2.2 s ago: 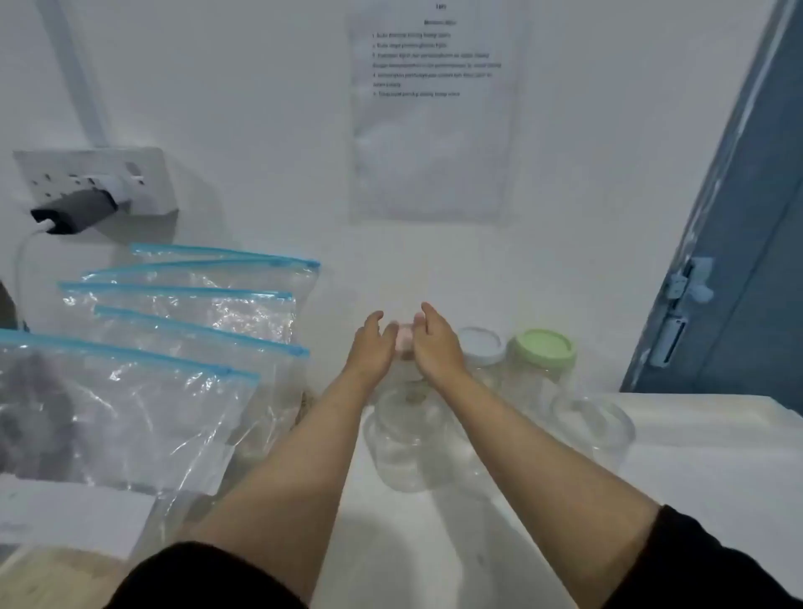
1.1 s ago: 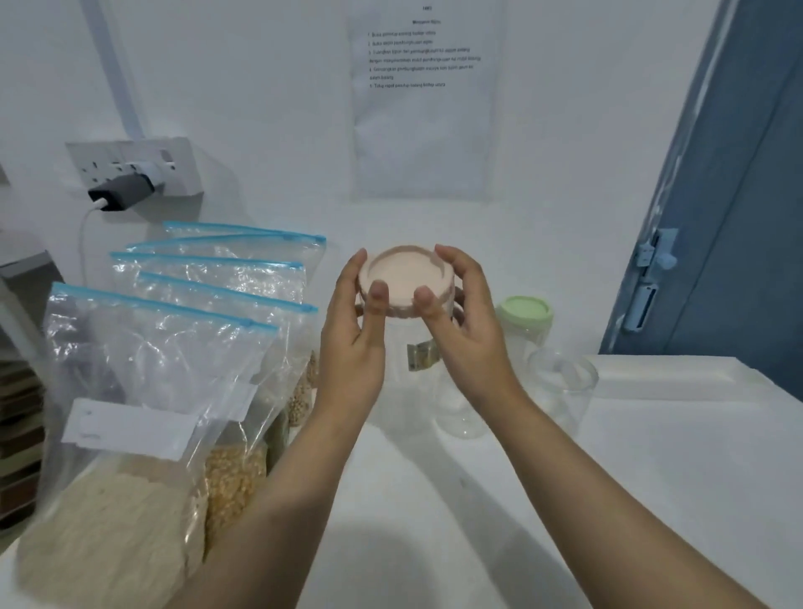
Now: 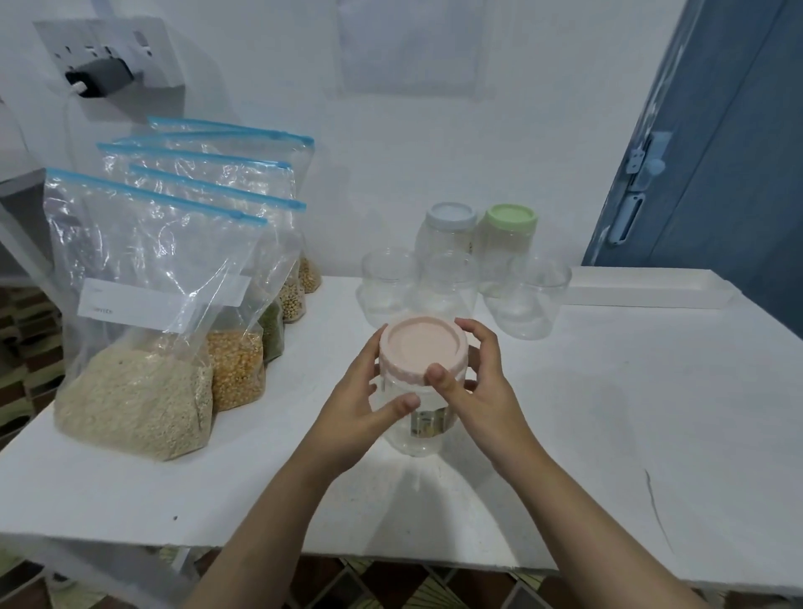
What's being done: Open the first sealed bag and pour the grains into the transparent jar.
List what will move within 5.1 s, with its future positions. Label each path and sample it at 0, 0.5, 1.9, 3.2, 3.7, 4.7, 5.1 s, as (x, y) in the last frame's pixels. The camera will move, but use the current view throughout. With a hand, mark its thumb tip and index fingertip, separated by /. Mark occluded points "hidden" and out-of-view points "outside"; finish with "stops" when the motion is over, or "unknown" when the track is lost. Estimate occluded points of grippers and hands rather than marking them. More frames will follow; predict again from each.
transparent jar with label: (420, 402) (417, 407) (419, 406) (477, 371) stops
pink jar lid: (424, 347) (419, 352) (420, 348) (553, 396) hidden hidden hidden
zip bag of pale grains: (142, 321) (142, 321) (142, 321) (142, 321) (142, 321) (169, 332) (154, 319)
left hand: (427, 383)/(403, 322) (407, 398)/(395, 328) (412, 392)/(382, 327) (484, 368)/(446, 316) (438, 353)/(415, 307) (73, 236)/(40, 199) (40, 218)/(14, 179)
right hand: (428, 363)/(455, 318) (460, 348)/(460, 325) (441, 359)/(446, 321) (540, 406)/(577, 400) (542, 382)/(542, 362) (207, 256)/(243, 232) (197, 254)/(215, 214)

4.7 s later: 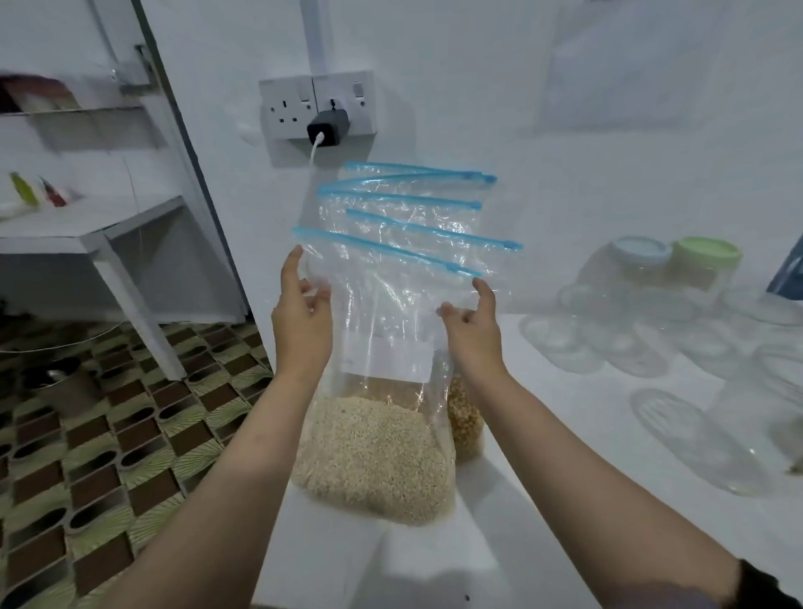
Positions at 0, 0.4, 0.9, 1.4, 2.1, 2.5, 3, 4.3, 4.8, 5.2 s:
zip bag of pale grains: (380, 377) (401, 364) (636, 367) (796, 400) (788, 406) (727, 400) (730, 405) (724, 389) (701, 363) (649, 378)
left hand: (325, 281)/(298, 245) (337, 266)/(317, 227) (522, 274)/(497, 228) (669, 304)/(613, 268) (786, 232)/(779, 226) (609, 245)/(611, 239) (575, 243)/(594, 228) (590, 361)/(597, 363) (548, 323)/(559, 283) (492, 377)/(447, 340)
right hand: (449, 298)/(475, 273) (495, 300)/(522, 257) (738, 297)/(797, 229) outside outside outside outside (791, 268)/(768, 223) (795, 287)/(799, 225) (796, 311)/(802, 247)

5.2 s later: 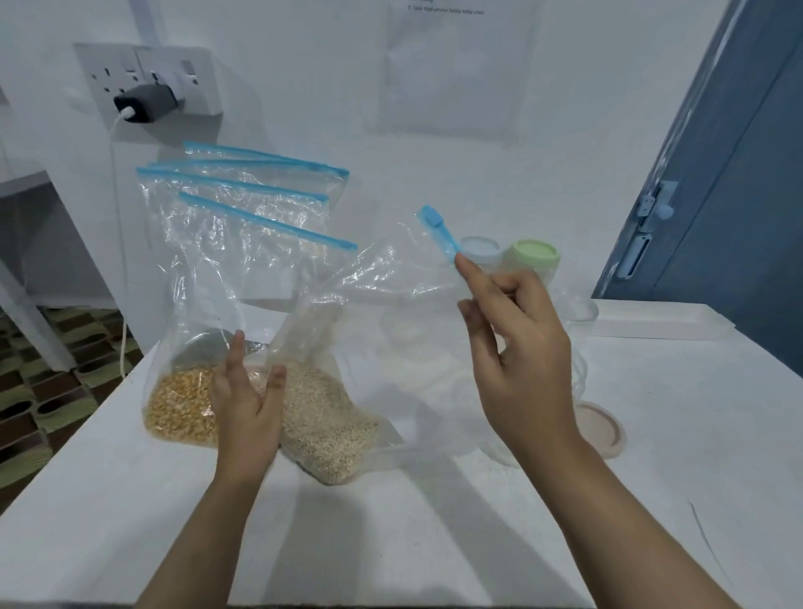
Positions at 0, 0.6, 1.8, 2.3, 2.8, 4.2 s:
zip bag of pale grains: (395, 364) (407, 354) (427, 346) (437, 267) (437, 240) (469, 213)
left hand: (279, 364)/(242, 328) (292, 340)/(221, 299) (292, 302)/(276, 274) (306, 206)/(291, 176) (313, 151)/(297, 119) (361, 86)/(345, 39)
right hand: (480, 306)/(474, 251) (516, 302)/(522, 246) (526, 297)/(520, 242) (555, 203)/(560, 154) (570, 184)/(576, 148) (610, 207)/(644, 162)

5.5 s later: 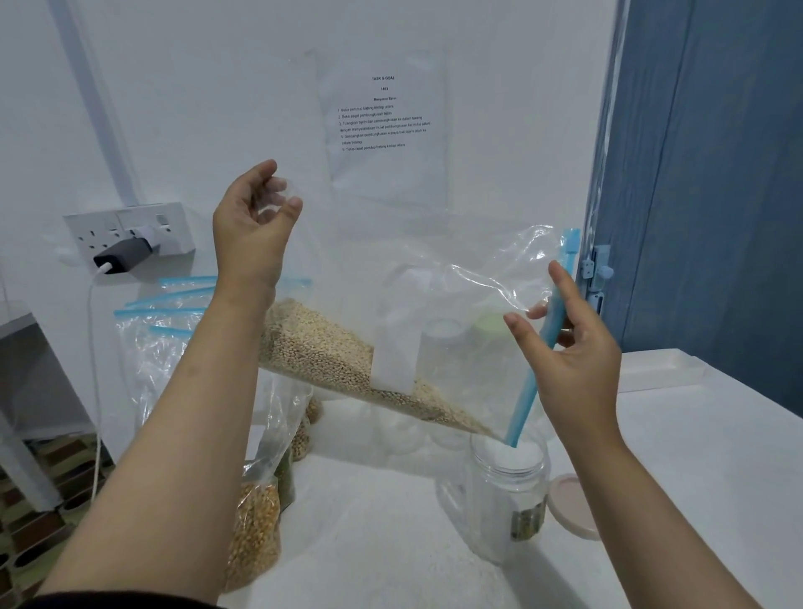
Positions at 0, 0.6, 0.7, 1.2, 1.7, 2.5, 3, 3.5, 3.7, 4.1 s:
left hand: (295, 202)/(275, 168) (298, 200)/(276, 165) (299, 198)/(277, 163) (304, 194)/(284, 160) (314, 183)/(293, 148) (316, 175)/(296, 141) stops
right hand: (515, 313)/(556, 261) (516, 318)/(558, 266) (517, 321)/(559, 266) (520, 318)/(569, 262) (525, 317)/(577, 259) (526, 318)/(583, 258) (527, 318)/(580, 258) (528, 320)/(584, 259) stops

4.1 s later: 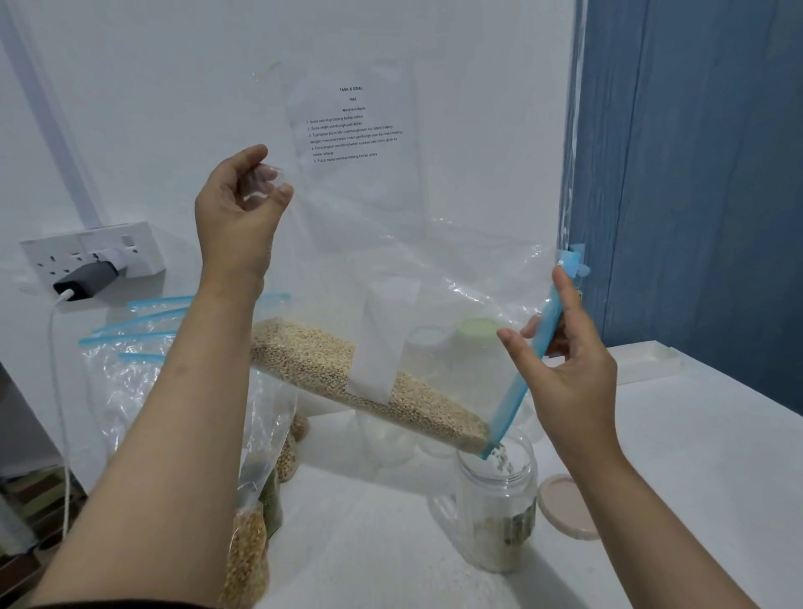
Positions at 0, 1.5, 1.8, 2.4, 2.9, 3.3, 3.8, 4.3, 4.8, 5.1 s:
zip bag of pale grains: (395, 323) (404, 322) (405, 321) (405, 320) (405, 320) (407, 320) (410, 321) (415, 325) stops
left hand: (288, 191)/(265, 157) (301, 184)/(278, 149) (303, 182)/(282, 147) (306, 181)/(284, 145) (305, 179)/(284, 143) (309, 176)/(288, 140) (312, 175)/(291, 138) (318, 175)/(295, 136) stops
right hand: (510, 331)/(561, 267) (523, 342)/(575, 280) (527, 345)/(576, 282) (527, 346)/(577, 283) (528, 345)/(578, 282) (533, 346)/(582, 282) (536, 348)/(584, 286) (542, 356)/(589, 294) stops

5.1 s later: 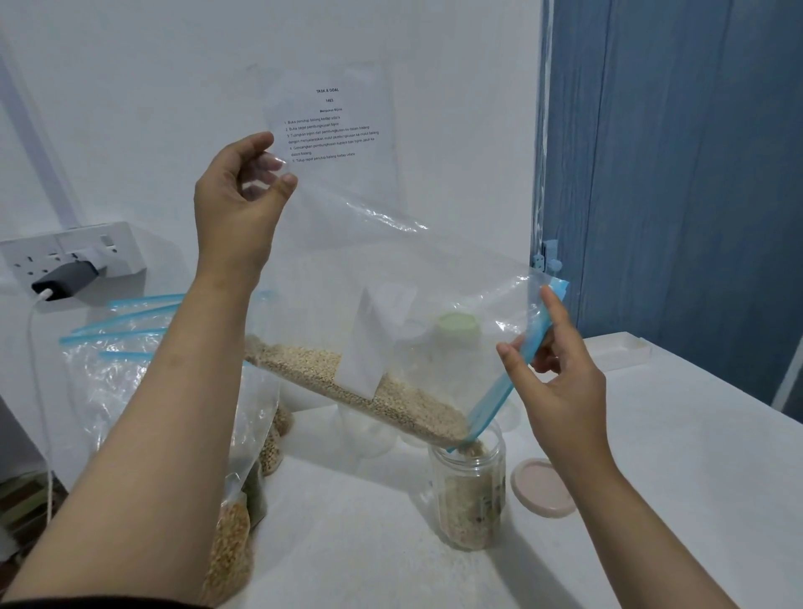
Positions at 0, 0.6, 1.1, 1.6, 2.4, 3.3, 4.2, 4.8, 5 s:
left hand: (291, 177)/(270, 140) (293, 178)/(270, 143) (297, 176)/(274, 139) (295, 173)/(272, 138) (293, 176)/(272, 142) (299, 172)/(279, 138) (315, 166)/(295, 130) (303, 164)/(285, 127) (302, 163)/(283, 128)

